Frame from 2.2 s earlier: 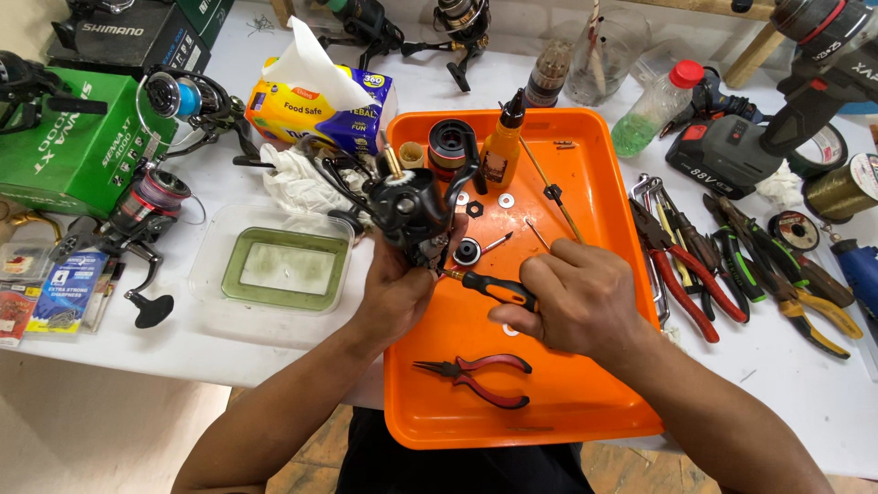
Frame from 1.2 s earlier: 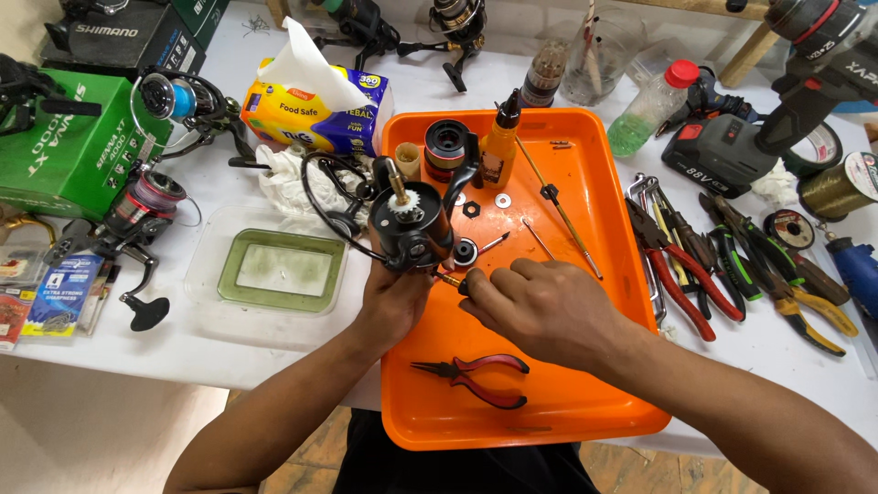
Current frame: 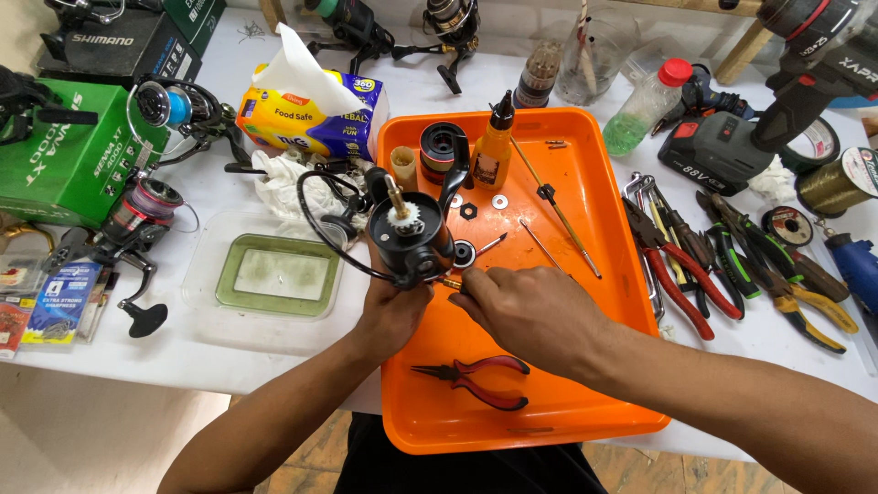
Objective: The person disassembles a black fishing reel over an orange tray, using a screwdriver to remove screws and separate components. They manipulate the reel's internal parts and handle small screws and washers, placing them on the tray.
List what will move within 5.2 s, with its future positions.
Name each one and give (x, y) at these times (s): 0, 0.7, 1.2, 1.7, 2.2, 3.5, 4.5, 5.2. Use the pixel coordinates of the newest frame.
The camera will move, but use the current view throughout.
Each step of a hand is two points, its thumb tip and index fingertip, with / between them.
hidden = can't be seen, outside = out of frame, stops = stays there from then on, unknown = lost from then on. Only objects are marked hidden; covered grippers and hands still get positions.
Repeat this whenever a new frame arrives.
black fishing reel: (409, 239) (413, 231) (412, 231) (418, 233) (418, 234) (416, 233) (432, 236) (458, 251)
short black and orange screwdriver: (461, 285) (482, 284) (474, 286) (459, 284) hidden hidden (492, 332) (492, 332)
left hand: (436, 305)/(405, 227) (438, 294)/(421, 227) (441, 298)/(439, 247) (443, 296)/(434, 228) (435, 297)/(422, 212) (438, 293)/(441, 221) (394, 240)/(466, 223) (426, 238)/(386, 158)
right hand: (466, 303)/(472, 288) (480, 297)/(494, 290) (473, 297)/(478, 286) (477, 290)/(471, 272) (482, 285)/(458, 276) (475, 285)/(460, 265) (531, 200)/(504, 205) (538, 203)/(522, 237)

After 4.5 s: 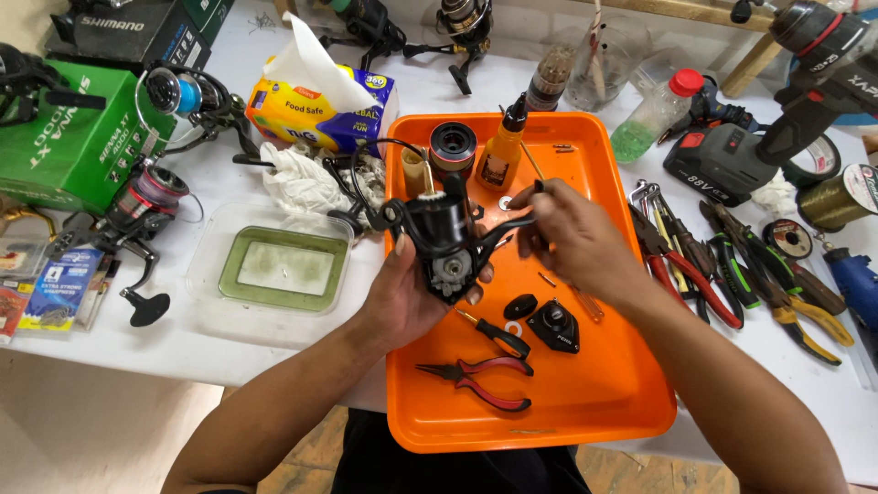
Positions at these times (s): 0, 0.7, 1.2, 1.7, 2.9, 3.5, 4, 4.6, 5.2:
black fishing reel: (443, 237) (469, 253) (472, 249) (477, 248) (467, 242) (442, 225) (447, 225) (435, 215) (432, 215)
black reel side cover: (554, 327) (554, 327) (554, 327) (554, 327) (554, 327) (555, 322) (559, 321) (466, 241) (455, 244)
left hand: (407, 240)/(478, 225) (440, 239)/(403, 158) (412, 219)/(422, 189) (419, 233)/(454, 206) (421, 240)/(463, 219) (451, 236)/(446, 193) (451, 241)/(448, 199) (416, 239)/(426, 198) (418, 238)/(426, 200)
right hand: (543, 205)/(515, 209) (549, 209)/(532, 241) (560, 199)/(538, 232) (570, 199)/(550, 231) (564, 199)/(540, 229) (549, 344)/(564, 297) (543, 351)/(572, 306) (452, 274)/(488, 230) (439, 274)/(476, 235)

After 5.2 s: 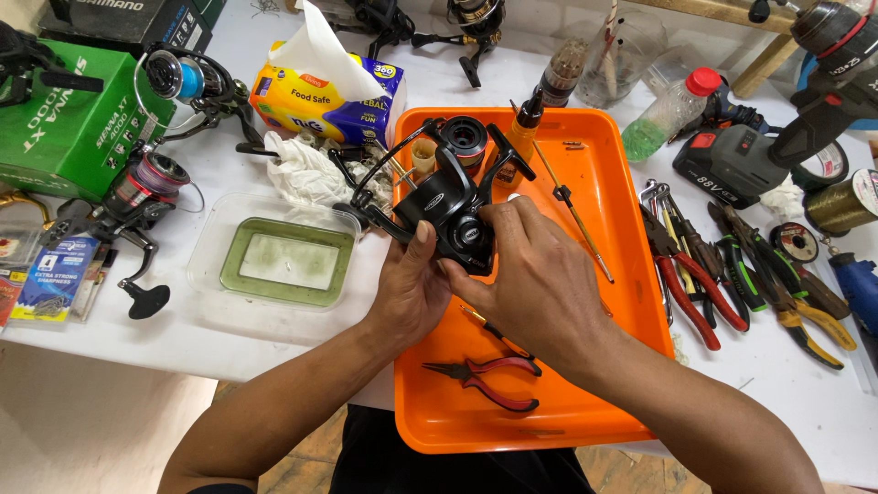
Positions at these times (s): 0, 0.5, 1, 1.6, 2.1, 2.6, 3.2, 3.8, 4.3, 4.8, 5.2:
black fishing reel: (442, 209) (441, 210) (436, 211) (440, 211) (440, 210) (439, 211) (444, 213) (444, 217) (445, 217) (446, 224) (450, 227)
black reel side cover: (468, 240) (470, 240) (468, 238) (472, 240) (471, 239) (471, 240) (474, 243) (472, 247) (474, 247) (479, 256) (486, 260)
long screwdriver with clear orange handle: hidden hidden (572, 270) (650, 247) (605, 275) (594, 277) (579, 279) (565, 283) (564, 272) (620, 246) (611, 264)
left hand: (427, 232)/(435, 193) (454, 250)/(451, 212) (459, 247)/(447, 192) (454, 253)/(456, 202) (457, 248)/(462, 204) (457, 250)/(462, 204) (460, 251)/(458, 197) (461, 253)/(460, 212) (463, 252)/(462, 209) (462, 266)/(450, 200) (468, 271)/(455, 197)
right hand: (449, 270)/(488, 230) (453, 274)/(489, 218) (583, 279)/(595, 267) (677, 267)/(681, 251) (633, 286)/(623, 280) (621, 283)/(614, 277) (594, 301)/(601, 280) (563, 325)/(629, 279) (591, 291)/(631, 265) (658, 277)/(667, 255) (647, 290)/(651, 272)

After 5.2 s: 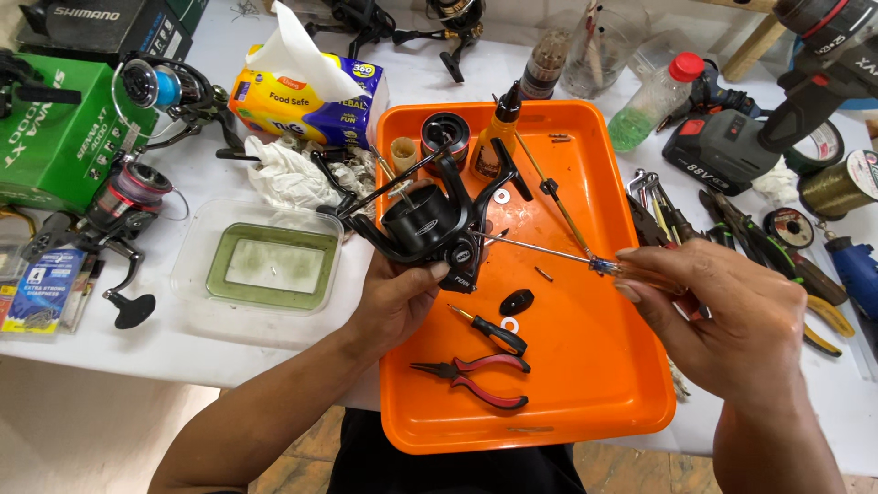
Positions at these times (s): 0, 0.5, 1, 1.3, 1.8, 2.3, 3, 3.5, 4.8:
long screwdriver with clear orange handle: (587, 261) (585, 255) (580, 257) (574, 268) (570, 245) (565, 254) (576, 248) (572, 246) (564, 285)
left hand: (447, 272)/(433, 197) (447, 273)/(430, 197) (451, 275)/(445, 237) (458, 277)/(443, 219) (455, 275)/(445, 238) (455, 274)/(449, 237) (458, 278)/(456, 240) (456, 271)/(446, 211) (457, 281)/(471, 247)
right hand: (625, 286)/(629, 268) (625, 282)/(630, 263) (619, 287)/(616, 265) (595, 309)/(662, 302) (608, 274)/(641, 239) (587, 275)/(658, 274) (607, 267)/(684, 274) (607, 265)/(630, 241) (597, 309)/(585, 287)

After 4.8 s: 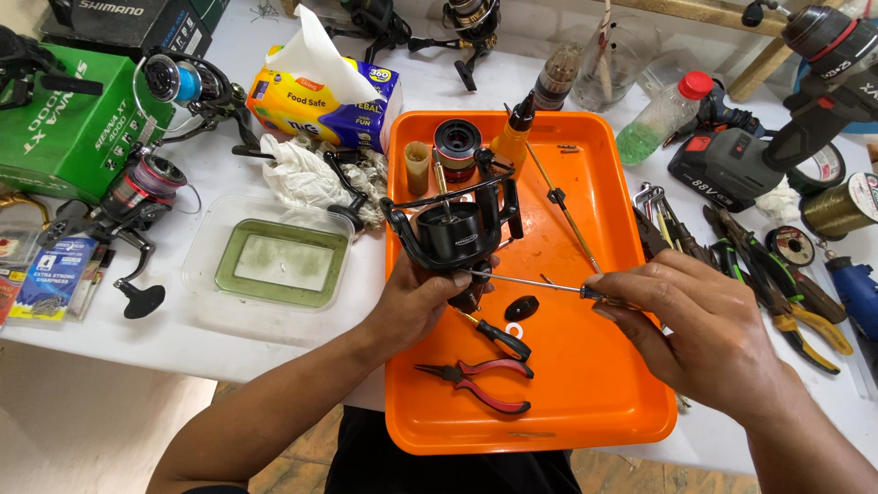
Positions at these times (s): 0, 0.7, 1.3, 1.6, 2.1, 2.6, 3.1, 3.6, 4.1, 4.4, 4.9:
black fishing reel: (451, 236) (451, 240) (448, 233) (447, 231) (449, 234) (451, 232) (448, 230) (438, 227) stops
long screwdriver with clear orange handle: (576, 290) (577, 293) (561, 290) (559, 289) (559, 284) (550, 277) (554, 280) (560, 264) stops
left hand: (467, 284)/(482, 251) (476, 284)/(479, 269) (459, 280)/(443, 211) (463, 278)/(452, 239) (466, 277)/(447, 208) (469, 278)/(458, 211) (466, 270)/(455, 219) (451, 271)/(445, 252) (451, 262)/(441, 237) stops
right hand: (608, 315)/(596, 292) (594, 343)/(613, 292) (570, 305)/(597, 305) (560, 311)/(585, 298) (555, 299)/(581, 294) (560, 272)/(555, 285) (578, 279)/(562, 258) (595, 266)/(581, 239) (576, 288)/(592, 278) (592, 268)/(590, 263) (588, 270)/(593, 273)

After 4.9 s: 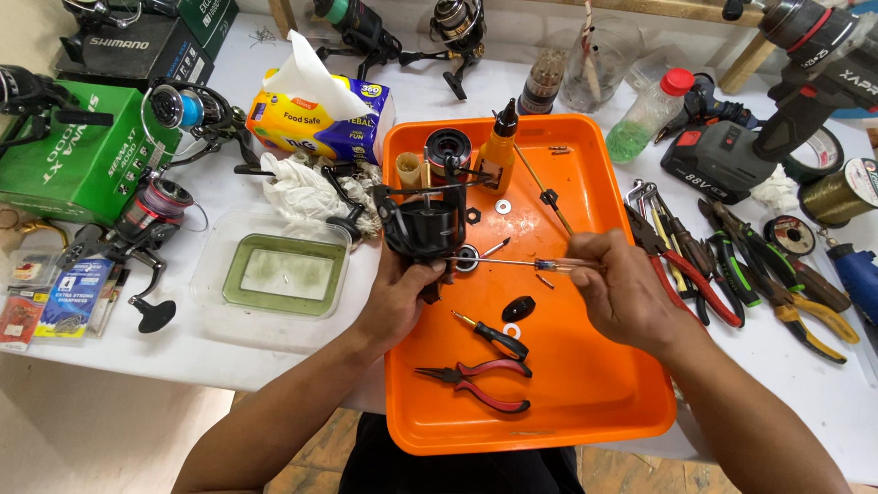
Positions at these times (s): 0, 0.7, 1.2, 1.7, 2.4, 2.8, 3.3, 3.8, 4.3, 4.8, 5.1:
black fishing reel: (425, 229) (430, 234) (432, 236) (425, 233) (429, 235) (435, 235) (437, 237) (437, 241) (439, 247) (443, 257) (424, 251)
long screwdriver with clear orange handle: (540, 263) (546, 272) (545, 276) (541, 272) (545, 272) (531, 282) (521, 291) (510, 283) (510, 298) (501, 301) (500, 304)
left hand: (441, 271)/(431, 240) (443, 278)/(439, 251) (446, 283)/(444, 252) (442, 282)/(434, 250) (446, 277)/(439, 251) (447, 280)/(439, 247) (448, 283)/(440, 233) (451, 286)/(439, 229) (453, 292)/(434, 213) (452, 300)/(440, 223) (450, 293)/(449, 253)
right hand: (573, 269)/(580, 272) (582, 283)/(583, 275) (593, 288)/(584, 286) (566, 275)/(574, 277) (575, 274)/(576, 282) (536, 290)/(555, 285) (534, 304)/(522, 302) (520, 291)/(522, 301) (512, 312)/(511, 307) (511, 312)/(510, 325) (525, 337)/(509, 329)

